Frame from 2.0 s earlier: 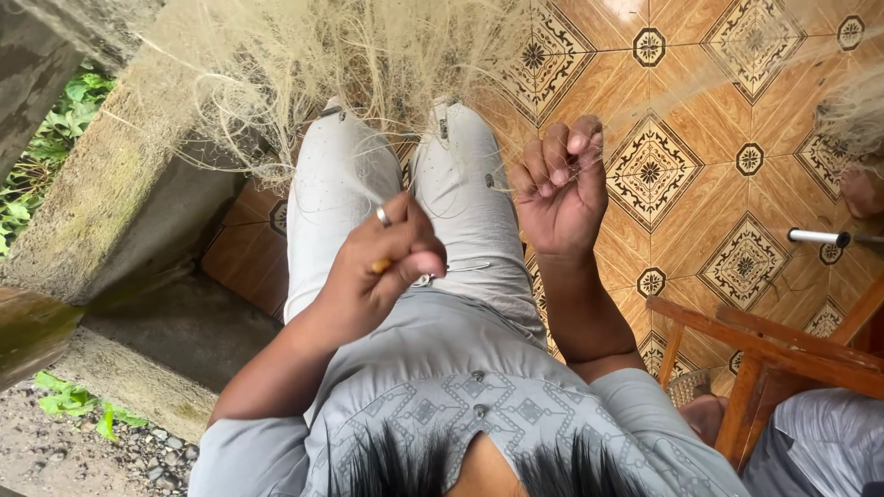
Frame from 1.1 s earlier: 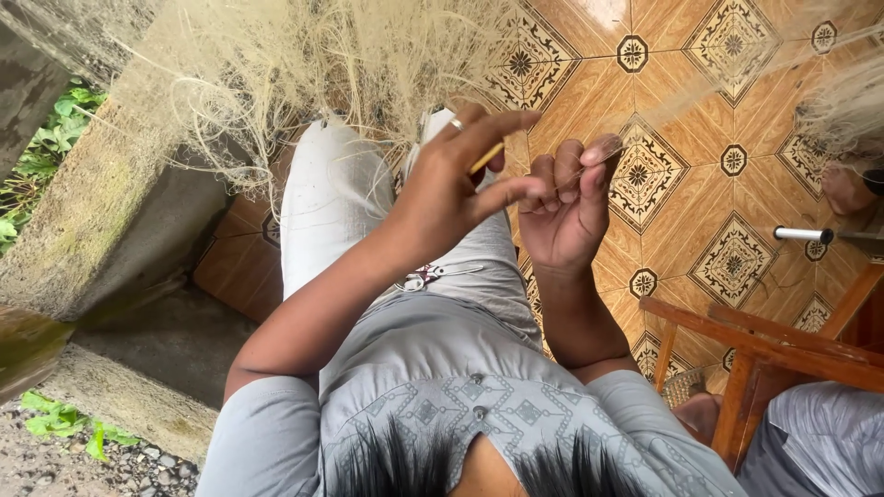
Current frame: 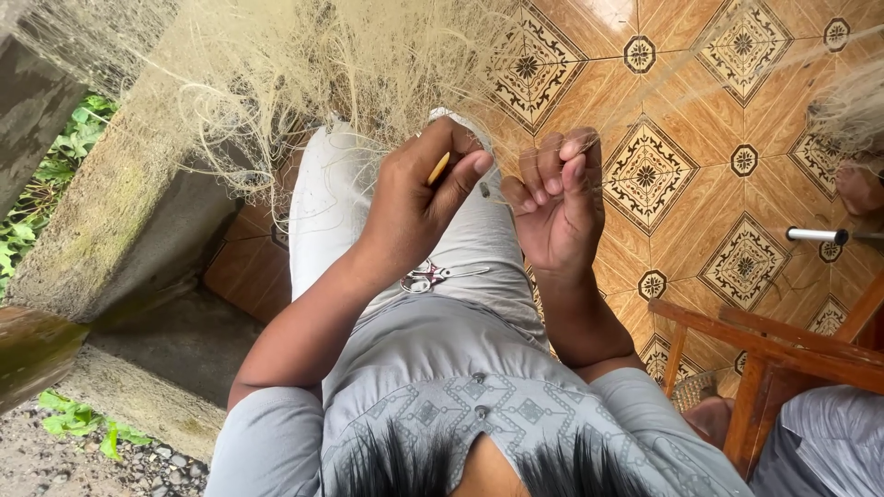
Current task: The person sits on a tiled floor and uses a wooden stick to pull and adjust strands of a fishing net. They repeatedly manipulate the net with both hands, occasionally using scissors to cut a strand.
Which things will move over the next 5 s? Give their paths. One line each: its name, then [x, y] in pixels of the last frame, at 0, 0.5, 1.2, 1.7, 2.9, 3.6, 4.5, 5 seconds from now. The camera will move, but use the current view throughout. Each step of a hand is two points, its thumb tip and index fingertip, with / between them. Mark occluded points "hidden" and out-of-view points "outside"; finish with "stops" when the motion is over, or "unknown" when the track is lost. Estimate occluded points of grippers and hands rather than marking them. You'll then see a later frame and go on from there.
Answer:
wooden netting needle: [438, 168] [420, 167] [428, 165] [428, 164] [423, 183] [451, 223] [458, 228] [464, 256]
pale nylon fishing net: [359, 72] [354, 73] [342, 74] [343, 76] [354, 77] [368, 78] [364, 90] [365, 92]
left hand: [488, 155]/[475, 164] [474, 147]/[467, 160] [476, 153]/[472, 166] [477, 154]/[471, 164] [467, 170]/[472, 183] [498, 218]/[487, 191] [500, 211]/[490, 212] [508, 230]/[501, 223]
right hand: [578, 157]/[571, 154] [525, 188]/[546, 161] [551, 182]/[545, 156] [540, 174]/[535, 172] [582, 170]/[572, 164] [574, 169]/[567, 163] [488, 204]/[499, 201] [497, 206]/[494, 203]

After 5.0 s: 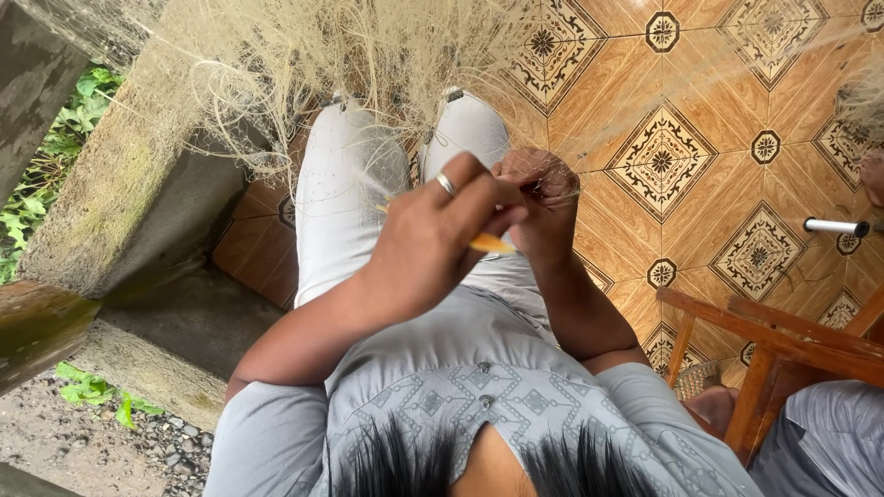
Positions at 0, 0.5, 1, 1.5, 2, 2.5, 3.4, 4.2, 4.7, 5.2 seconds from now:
wooden netting needle: [472, 240] [449, 255] [439, 195] [424, 182] [413, 173] [437, 180] [419, 249] [516, 202] [513, 200] [497, 223]
pale nylon fishing net: [370, 61] [339, 61] [337, 51] [351, 37] [347, 42] [353, 34] stops
left hand: [520, 213]/[513, 206] [517, 231]/[517, 226] [512, 228]/[486, 118] [474, 170]/[465, 172] [461, 157]/[454, 158] [487, 164]/[472, 159] [457, 239]/[487, 184] [480, 202]/[518, 188] [482, 196]/[510, 189] [560, 222]/[587, 236]
right hand: [508, 188]/[505, 184] [499, 220]/[529, 159] [569, 240]/[546, 179] [622, 215]/[564, 159] [633, 239]/[557, 158] [589, 190]/[558, 154] [557, 182]/[560, 178] [564, 187]/[564, 182] [554, 197]/[554, 190] [532, 197]/[541, 206]

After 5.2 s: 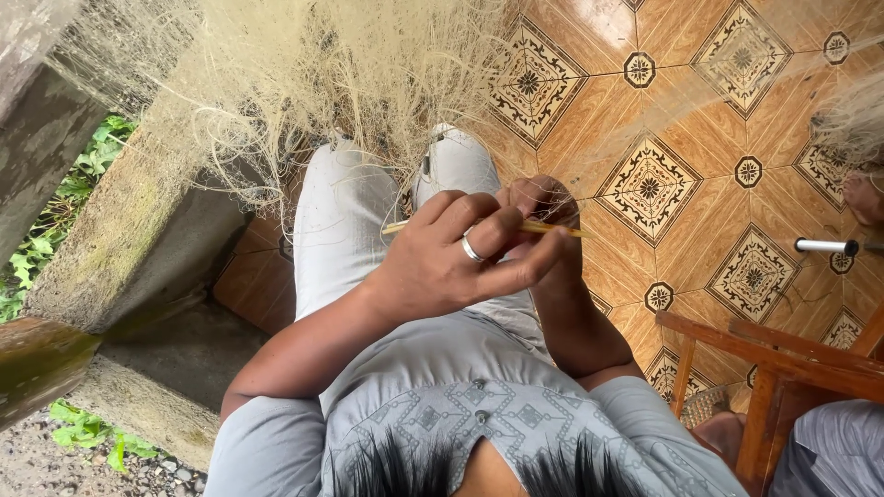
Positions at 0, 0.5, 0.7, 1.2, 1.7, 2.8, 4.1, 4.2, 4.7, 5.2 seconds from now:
wooden netting needle: [483, 226] [539, 283] [518, 353] [458, 272] [433, 333] [475, 278] [440, 268] [440, 221] [445, 180] [445, 169]
pale nylon fishing net: [359, 75] [351, 80] [344, 83] [339, 88] [347, 84] [369, 90] [353, 97] [352, 97] [358, 95] [365, 97]
left hand: [538, 223]/[563, 234] [565, 351]/[566, 356] [536, 419]/[536, 408] [492, 278]/[469, 209] [482, 306]/[504, 299] [524, 265]/[525, 261] [482, 248]/[499, 214] [479, 205]/[493, 170] [487, 178]/[481, 178] [488, 164]/[486, 168]
right hand: [521, 213]/[529, 221] [513, 211]/[525, 203] [519, 188]/[518, 182] [582, 197]/[553, 163] [587, 196]/[552, 175] [553, 237]/[535, 219] [562, 238]/[549, 234] [562, 243]/[550, 240] [552, 214]/[538, 215] [556, 211]/[543, 208]

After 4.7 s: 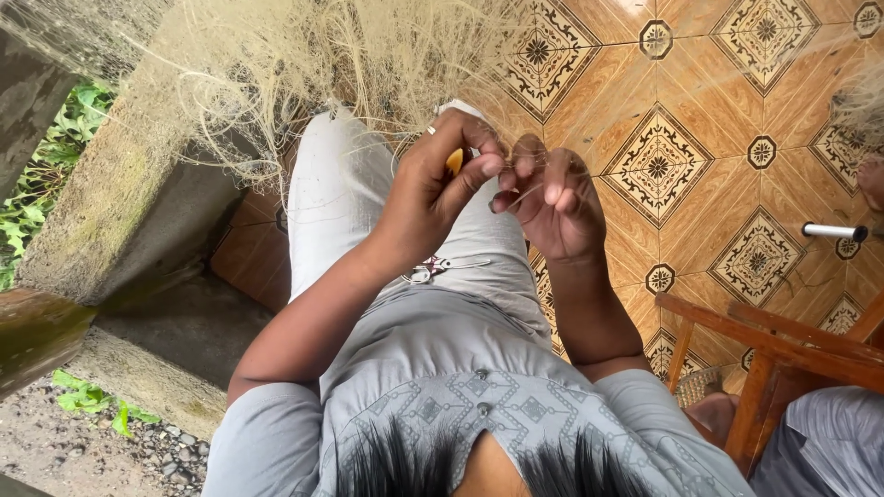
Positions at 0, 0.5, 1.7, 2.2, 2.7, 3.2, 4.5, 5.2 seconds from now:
wooden netting needle: [454, 162] [455, 149] [470, 167] [458, 163] [467, 172] [448, 171] [461, 180] [466, 176]
left hand: [501, 160]/[494, 160] [503, 145]/[500, 149] [527, 181]/[522, 173] [528, 174]/[528, 160] [530, 207]/[522, 176] [519, 189]/[515, 182] [511, 158]/[512, 153] [525, 151]/[526, 145]
right hand: [567, 201]/[552, 200] [572, 197]/[557, 193] [526, 209]/[537, 190] [526, 226]/[528, 213] [518, 225]/[515, 213] [522, 226]/[517, 214] [555, 177]/[553, 151] [572, 171]/[559, 139]

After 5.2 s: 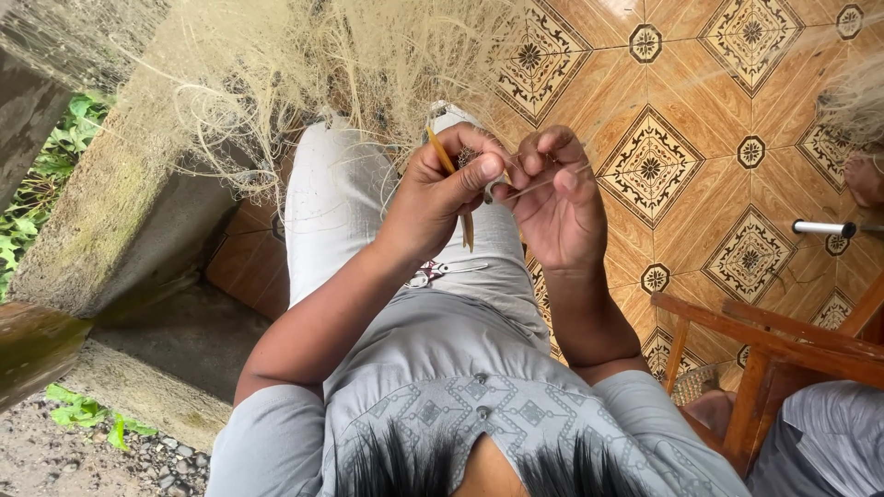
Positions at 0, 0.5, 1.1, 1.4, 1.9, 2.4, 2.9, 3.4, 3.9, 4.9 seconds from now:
left hand: [511, 155]/[513, 149] [516, 182]/[510, 174] [517, 182]/[513, 176] [518, 179]/[511, 172] [495, 154]/[493, 153] [513, 187]/[512, 179] [514, 181]/[507, 176] [504, 164]/[506, 162] [490, 157]/[499, 158] [528, 185]/[522, 156]
right hand: [559, 174]/[546, 143] [556, 191]/[535, 170] [561, 179]/[534, 165] [582, 168]/[558, 142] [543, 176]/[555, 165] [572, 194]/[549, 198] [541, 197]/[536, 192] [528, 206]/[532, 199] [523, 202]/[531, 196] [511, 197]/[522, 196]

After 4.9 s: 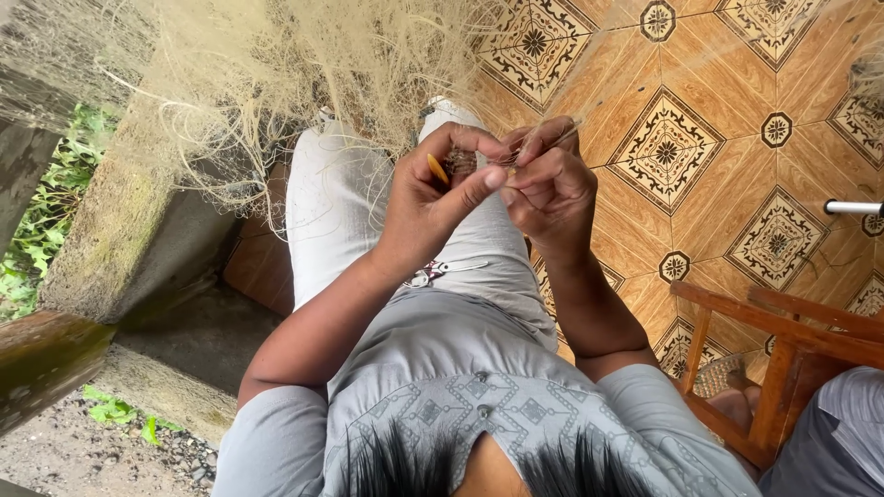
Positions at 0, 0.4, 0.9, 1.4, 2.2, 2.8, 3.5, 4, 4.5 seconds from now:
left hand: [516, 175]/[510, 145] [494, 157]/[490, 148] [491, 168]/[493, 160] [496, 168]/[499, 159] [504, 170]/[502, 160] [507, 175]/[501, 164] [508, 168]/[502, 159] [503, 169]/[501, 161] [510, 176]/[506, 165]
right hand: [503, 188]/[516, 186] [511, 194]/[520, 186] [544, 166]/[528, 145] [534, 148]/[531, 145] [549, 167]/[583, 139] [553, 179]/[536, 173] [520, 167]/[522, 163] stops

